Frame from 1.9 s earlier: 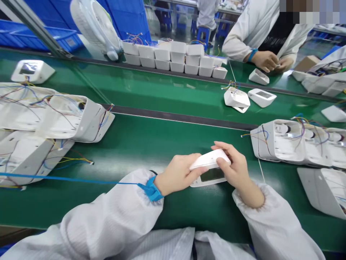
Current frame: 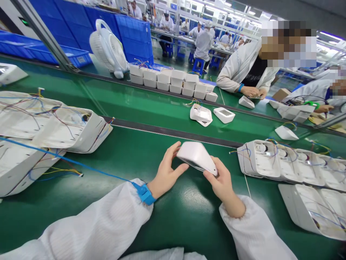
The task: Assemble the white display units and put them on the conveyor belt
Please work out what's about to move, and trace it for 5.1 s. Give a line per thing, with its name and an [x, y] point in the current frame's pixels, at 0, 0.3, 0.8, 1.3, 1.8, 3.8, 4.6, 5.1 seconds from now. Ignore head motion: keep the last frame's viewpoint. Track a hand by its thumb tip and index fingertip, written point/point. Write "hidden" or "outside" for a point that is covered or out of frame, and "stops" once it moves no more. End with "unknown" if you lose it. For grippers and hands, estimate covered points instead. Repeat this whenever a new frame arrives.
white display unit: [197, 157] [192, 170] [192, 171] [212, 142] [147, 112] stops
white front panel with display and circuit board: [205, 123] [205, 123] [205, 123] [205, 123] [205, 123] [160, 133] [177, 163] [180, 173]
left hand: [187, 164]/[181, 143] [195, 180]/[188, 160] [196, 177]/[187, 161] [190, 168]/[192, 162] [181, 129]/[181, 119] [141, 126]/[161, 123] [175, 159]/[195, 163] [184, 168]/[193, 176]
right hand: [202, 171]/[202, 159] [195, 178]/[193, 165] [195, 176]/[194, 165] [225, 142]/[218, 149] [206, 147]/[204, 146] unknown

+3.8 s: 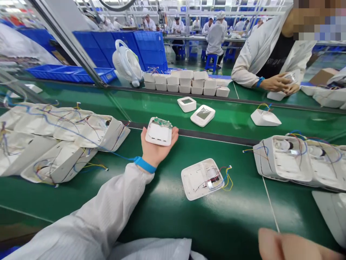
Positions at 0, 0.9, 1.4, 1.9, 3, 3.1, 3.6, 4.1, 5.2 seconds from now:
white front panel with display and circuit board: [159, 131] [163, 160] [161, 169] [159, 161] [171, 169] [170, 169] [170, 170] [167, 173] [176, 166]
left hand: [149, 126]/[168, 122] [179, 157]/[200, 161] [186, 165]/[197, 174] [183, 167]/[198, 160] [193, 181]/[200, 159] [193, 181]/[200, 159] [194, 184]/[202, 163] [193, 189]/[201, 174] [194, 187]/[194, 153]

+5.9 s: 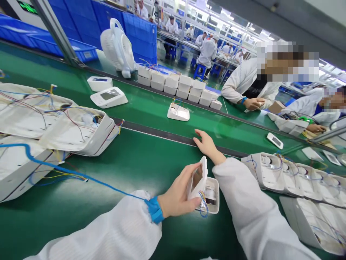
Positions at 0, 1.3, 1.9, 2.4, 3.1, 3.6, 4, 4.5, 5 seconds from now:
white base housing with wires: [178, 112] [279, 210] [283, 212] stops
left hand: [202, 202]/[201, 164] [202, 198]/[201, 169] [200, 209]/[202, 172] [197, 204]/[199, 171] [198, 200]/[201, 170] [197, 199]/[202, 174] [198, 200]/[202, 172] [201, 202]/[204, 170] [202, 202]/[204, 170]
right hand: [195, 138]/[194, 130] [272, 221]/[272, 222] [200, 193]/[201, 194] [198, 182]/[199, 183] [200, 182]/[197, 183] [202, 182]/[198, 184] [201, 183]/[198, 184] [199, 184]/[199, 185] [204, 210]/[205, 202]

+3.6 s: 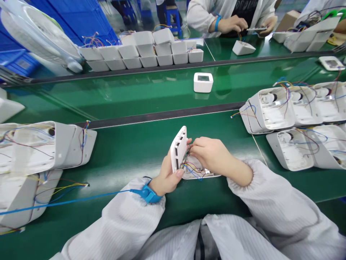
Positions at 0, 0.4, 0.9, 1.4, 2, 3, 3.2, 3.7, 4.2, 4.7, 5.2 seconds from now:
white front panel with display and circuit board: hidden hidden hidden hidden hidden [219, 166] [211, 167] hidden hidden hidden hidden
white base housing with wires: [198, 168] [198, 168] [198, 168] [198, 168] [203, 163] [211, 166] [209, 167] [205, 169] [189, 149] [189, 152] [184, 152]
left hand: [182, 171]/[187, 144] [185, 172]/[186, 142] [186, 173]/[187, 140] [186, 174]/[187, 140] [188, 174]/[188, 141] [197, 179]/[210, 153] [201, 186]/[209, 154] [204, 179]/[201, 147] [185, 154]/[188, 146] [188, 160]/[190, 149] [187, 159]/[189, 147]
right hand: [192, 152]/[190, 154] [191, 152]/[191, 154] [190, 155]/[191, 154] [193, 178]/[196, 170] [199, 161]/[193, 165] unknown

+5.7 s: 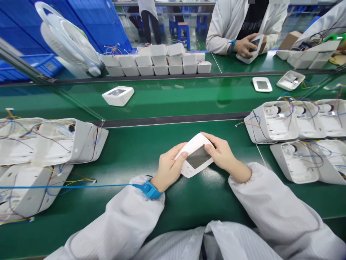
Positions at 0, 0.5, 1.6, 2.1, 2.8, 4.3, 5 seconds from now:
white front panel with display and circuit board: [197, 157] [186, 158] [182, 120] [54, 104] stops
white base housing with wires: [194, 144] [186, 150] [184, 124] [61, 105] stops
white front panel with display and circuit board: [262, 84] [262, 84] [262, 84] [262, 84] [262, 84] hidden [165, 142]
left hand: [185, 151]/[187, 144] [194, 162]/[177, 133] [197, 162]/[197, 144] [197, 163]/[199, 158] [208, 191]/[196, 183] [187, 148]/[189, 145] [173, 146]/[179, 134]
right hand: [203, 144]/[198, 135] [198, 159]/[196, 145] [215, 112]/[210, 124] [169, 126]/[166, 126] [158, 138]/[156, 138] unknown

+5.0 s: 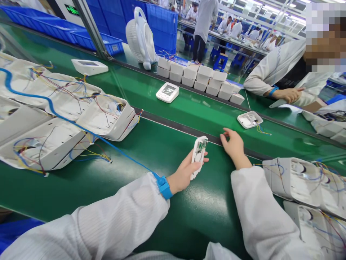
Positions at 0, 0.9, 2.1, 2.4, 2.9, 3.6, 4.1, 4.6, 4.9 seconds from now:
white front panel with display and circuit board: [198, 156] [201, 161] [213, 181] [212, 179] [211, 178] [216, 184] stops
white base housing with wires: [250, 119] [223, 147] [221, 210] stops
left hand: [201, 162]/[205, 151] [200, 172]/[205, 155] [211, 184]/[222, 176] [211, 187]/[221, 176] [210, 187]/[221, 176] [216, 197]/[222, 179] [217, 198]/[223, 177] [218, 199]/[222, 187] [217, 201]/[225, 194]
right hand: [223, 135]/[223, 131] [216, 163]/[218, 166] [235, 201]/[225, 195] [226, 191]/[226, 182] [225, 180]/[223, 181] [222, 187]/[221, 192] [222, 186]/[223, 193] [222, 186]/[222, 192] [223, 185]/[232, 174]

